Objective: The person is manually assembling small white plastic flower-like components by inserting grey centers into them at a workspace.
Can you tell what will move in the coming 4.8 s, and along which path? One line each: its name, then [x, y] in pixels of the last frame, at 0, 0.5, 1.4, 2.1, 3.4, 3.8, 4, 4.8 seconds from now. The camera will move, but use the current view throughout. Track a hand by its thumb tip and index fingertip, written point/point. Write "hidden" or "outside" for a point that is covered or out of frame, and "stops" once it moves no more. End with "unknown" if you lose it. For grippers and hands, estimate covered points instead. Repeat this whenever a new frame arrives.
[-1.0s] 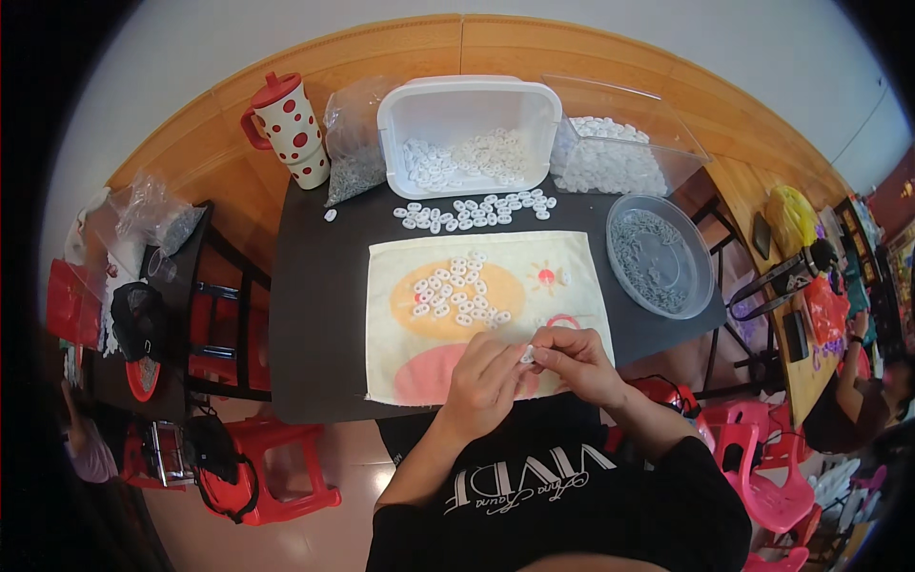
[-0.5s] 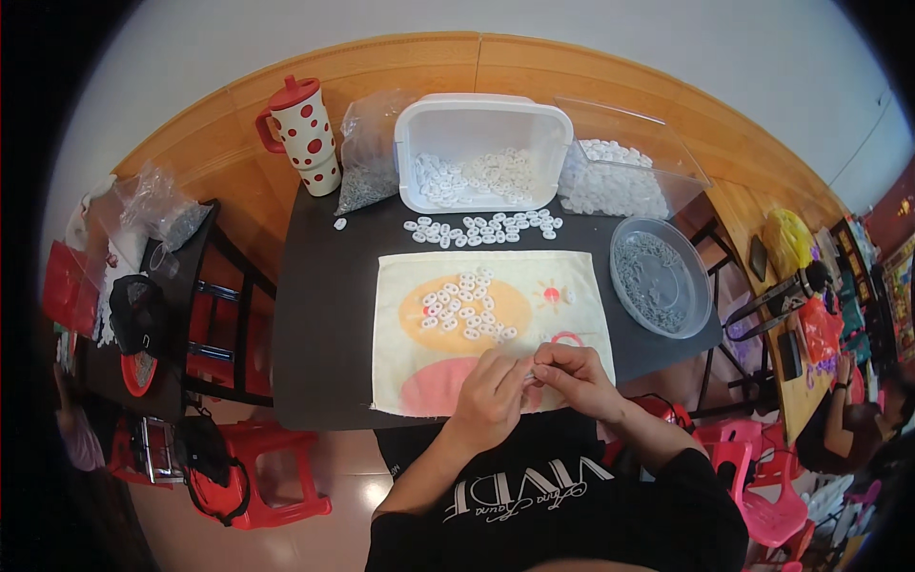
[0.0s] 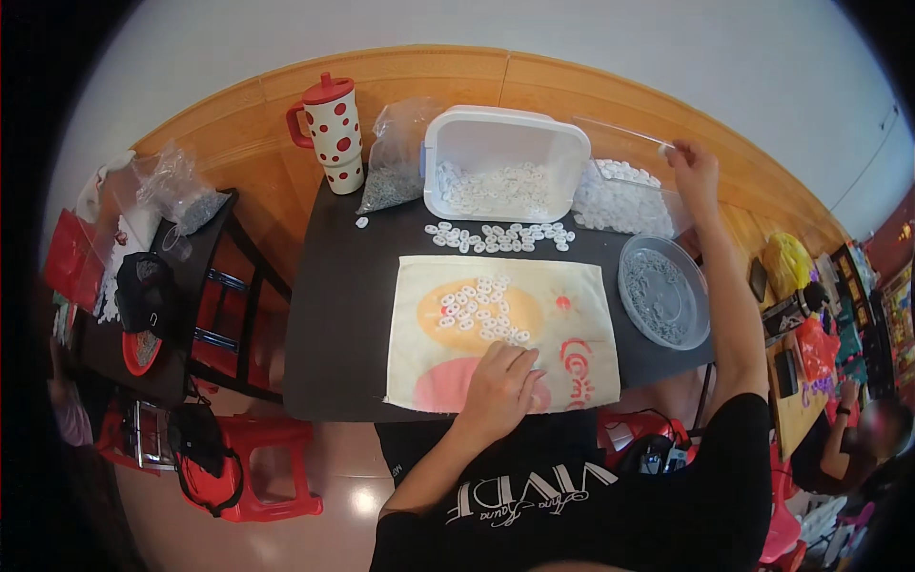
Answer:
small white oval plastic piece: hidden hidden [519, 371] hidden [537, 341] [537, 346] [539, 345] [527, 341]
left hand: [537, 374]/[535, 353] [536, 377]/[535, 359] [522, 382]/[524, 370] [513, 368]/[516, 354] [529, 346]/[532, 337] [528, 347]/[532, 340] [533, 348]/[534, 341] [522, 347]/[524, 333]
right hand: [664, 155]/[660, 154] [526, 252]/[526, 248] [658, 298]/[654, 292] [661, 293]/[657, 290] [549, 348]/[556, 341] [549, 346]/[552, 343] [547, 349]/[554, 343] [560, 338]/[556, 329]

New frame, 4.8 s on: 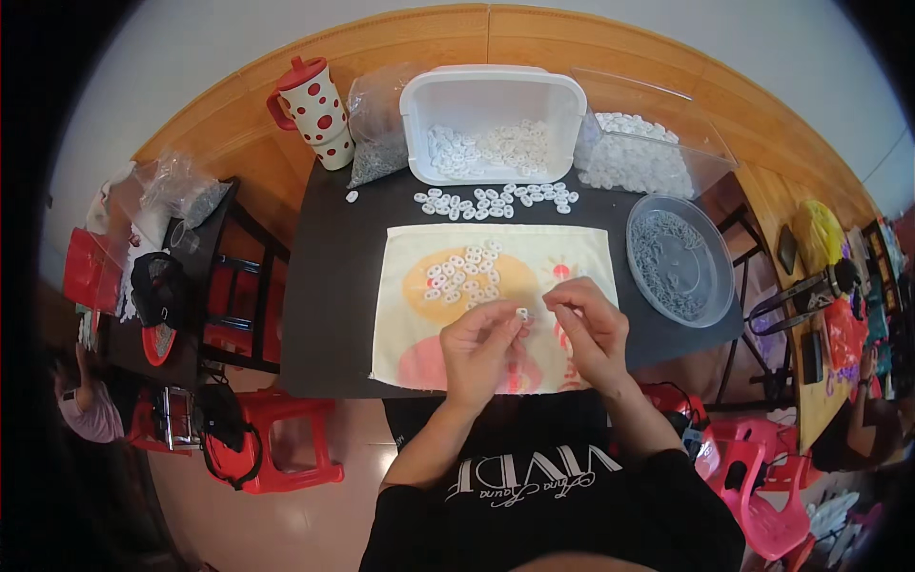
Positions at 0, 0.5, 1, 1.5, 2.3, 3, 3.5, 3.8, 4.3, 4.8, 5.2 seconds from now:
small white oval plastic piece: [522, 313] [477, 311] [490, 315] [502, 319] [521, 327] [534, 332] [534, 331] [534, 332] [529, 335] [527, 338] [523, 343]
small white oval plastic piece: hidden [513, 338] [528, 327] hidden hidden hidden hidden hidden hidden hidden hidden
left hand: [515, 320]/[518, 305] [472, 318]/[474, 299] [486, 322]/[489, 303] [497, 329]/[499, 307] [521, 333]/[535, 317] [527, 343]/[527, 330] [526, 343]/[532, 322] [527, 343]/[531, 322] [519, 348]/[527, 326] [518, 351]/[527, 331] [511, 350]/[523, 333]
right hand: [557, 311]/[551, 302] [519, 350]/[515, 334] [521, 347]/[521, 324] [541, 334]/[532, 321] [566, 319]/[565, 313] [550, 327]/[549, 323] [551, 331]/[548, 327] [553, 335]/[546, 329] [553, 343]/[538, 334] [552, 347]/[537, 340] [546, 346]/[533, 342]

